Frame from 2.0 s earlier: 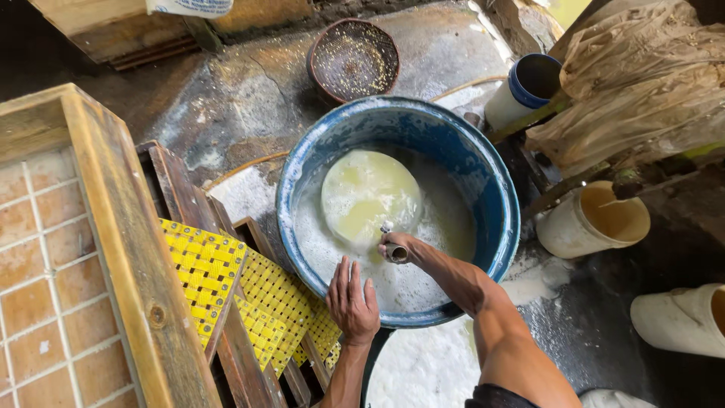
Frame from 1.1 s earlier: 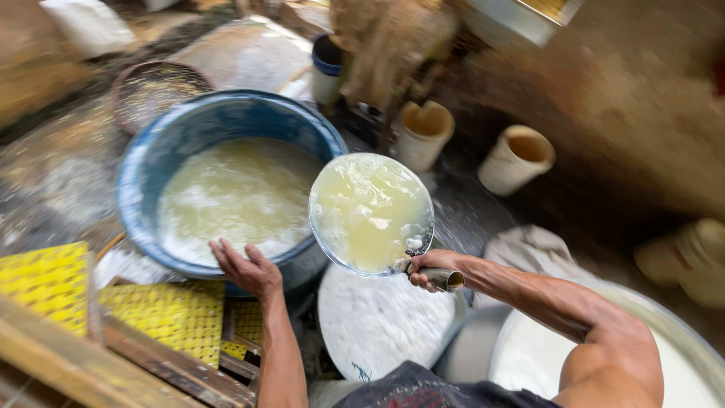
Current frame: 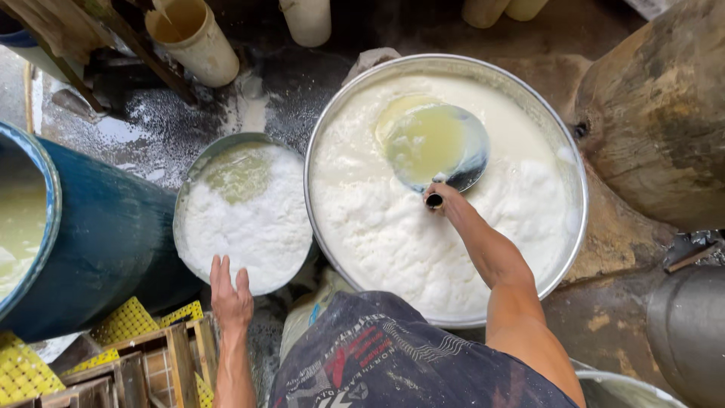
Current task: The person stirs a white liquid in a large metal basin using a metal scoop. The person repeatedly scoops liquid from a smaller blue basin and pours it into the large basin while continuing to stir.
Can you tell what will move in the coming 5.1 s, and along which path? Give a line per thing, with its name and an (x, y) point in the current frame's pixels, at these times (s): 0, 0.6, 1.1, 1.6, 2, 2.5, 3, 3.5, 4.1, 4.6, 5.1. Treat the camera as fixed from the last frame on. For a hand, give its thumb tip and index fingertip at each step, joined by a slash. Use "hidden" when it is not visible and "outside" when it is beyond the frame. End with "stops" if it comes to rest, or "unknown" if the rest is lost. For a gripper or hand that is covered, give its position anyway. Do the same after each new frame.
round metal scoop with tube handle: (436, 150) (533, 211) (519, 173) (427, 120) (384, 126) (431, 167) (508, 202) (479, 200) (389, 119) (396, 174) (471, 188)
left hand: (242, 271)/(226, 258) (312, 289)/(300, 268) (351, 287)/(326, 269) (346, 292)/(316, 277) (344, 291)/(311, 276) (351, 282)/(312, 266) (354, 279)/(316, 260) (351, 281)/(315, 265) (344, 287)/(308, 272) (348, 286)/(311, 269) (351, 279)/(313, 262)
right hand: (418, 189)/(420, 191) (523, 254)/(522, 253) (525, 210)/(529, 207) (444, 145)/(443, 145) (400, 140)/(410, 119) (447, 185)/(460, 158) (530, 234)/(541, 218) (487, 245)/(488, 240) (413, 147)/(413, 141) (417, 185)/(416, 155) (492, 209)/(504, 189)

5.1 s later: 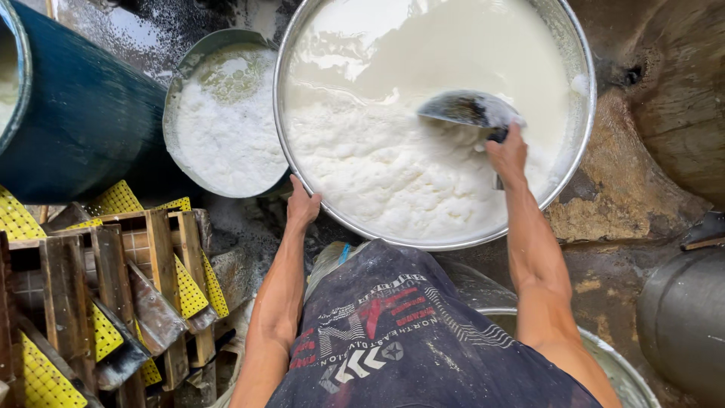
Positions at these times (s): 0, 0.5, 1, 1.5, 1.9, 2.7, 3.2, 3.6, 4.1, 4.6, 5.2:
round metal scoop with tube handle: (470, 111) (493, 155) (434, 65) (358, 30) (403, 84) (509, 149) (453, 70) (354, 35) (364, 82) (422, 111) (491, 146)
left hand: (322, 191)/(287, 169) (322, 191)/(291, 170) (318, 194)/(285, 174) (314, 202)/(281, 184) (316, 198)/(282, 178) (324, 186)/(289, 164) (318, 189)/(287, 172) (313, 193)/(280, 178) (309, 199)/(277, 174) (311, 189)/(280, 166) (321, 190)/(287, 169)
right hand: (488, 138)/(507, 117) (499, 208)/(518, 196) (438, 115)/(440, 117) (391, 61)/(396, 45) (425, 105)/(437, 75) (519, 190)/(530, 182) (455, 121)/(454, 120) (392, 70)/(394, 52) (388, 89)/(395, 66) unknown

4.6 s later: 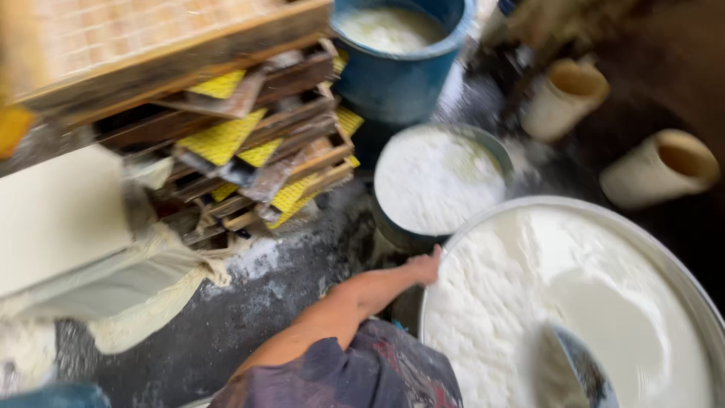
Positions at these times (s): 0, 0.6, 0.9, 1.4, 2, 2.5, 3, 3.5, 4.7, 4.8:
round metal scoop with tube handle: (550, 353) outside (591, 396) (627, 285) (565, 315) outside outside (593, 345) (559, 359) (559, 376)

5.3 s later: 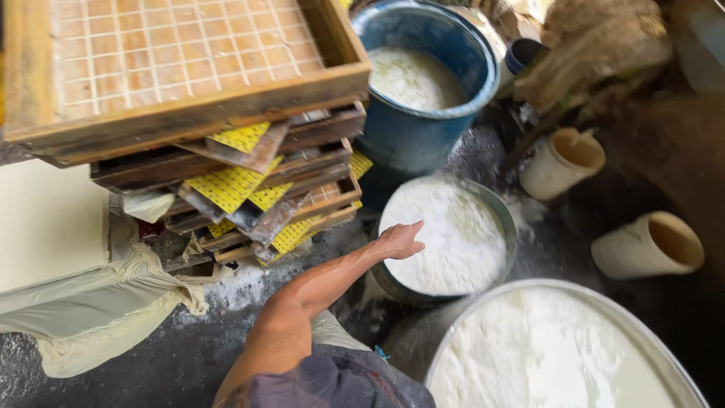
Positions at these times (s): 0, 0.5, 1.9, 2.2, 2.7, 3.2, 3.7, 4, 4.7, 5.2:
round metal scoop with tube handle: (554, 357) (555, 247) (416, 67) (393, 90) (386, 75) (435, 83) (468, 230) (477, 320) outside outside
left hand: (422, 248)/(421, 222) (389, 195)/(385, 171) (393, 136)/(385, 127) (391, 137)/(383, 134) (393, 131)/(388, 133) (398, 188)/(394, 168) (329, 244)/(333, 227) (341, 265)/(348, 250) (417, 352)/(426, 331) (429, 346)/(437, 333)
right hand: (524, 359)/(528, 360) (463, 266)/(462, 267) (422, 93)/(434, 98) (395, 119)/(396, 126) (389, 103)/(389, 108) (439, 127)/(437, 132) (447, 283)/(445, 286) (437, 364)/(435, 367) outside outside

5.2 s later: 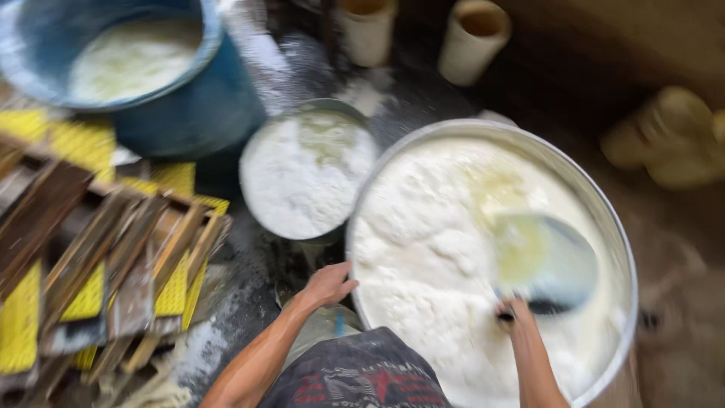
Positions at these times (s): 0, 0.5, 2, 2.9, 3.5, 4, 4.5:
round metal scoop with tube handle: (542, 264) (598, 218) (156, 36) (135, 51) (274, 114) (388, 200) (474, 217)
left hand: (356, 283)/(357, 264) (273, 239)/(263, 219) (178, 139)/(152, 127) (197, 140)/(162, 130) (211, 223)/(198, 208) (234, 265)/(223, 251) (355, 270)/(345, 249)
right hand: (498, 292)/(502, 291) (508, 239)/(514, 239) (183, 66)/(202, 68) (188, 83)/(190, 81) (303, 161)/(301, 164) (391, 252)/(392, 255) (457, 250)/(458, 254)

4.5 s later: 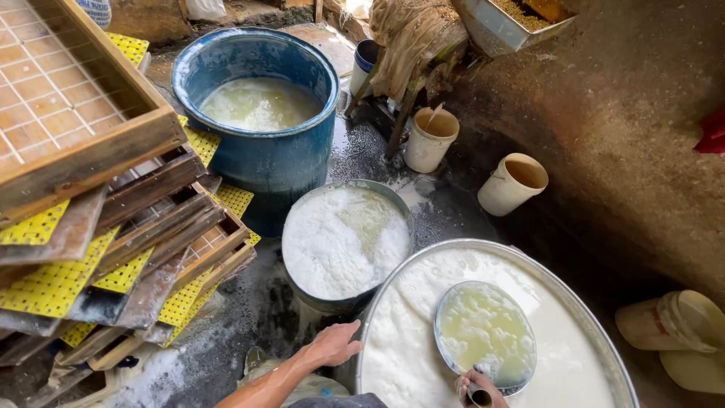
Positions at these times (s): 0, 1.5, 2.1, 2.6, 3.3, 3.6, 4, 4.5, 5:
round metal scoop with tube handle: (485, 338) (544, 368) (489, 305) (530, 398) outside (525, 395) (515, 303) (480, 332) outside
right hand: (459, 366)/(460, 370) (525, 407)/(530, 407) (491, 339)/(518, 328) outside outside outside (508, 348)/(515, 343) (484, 368)/(507, 348) outside

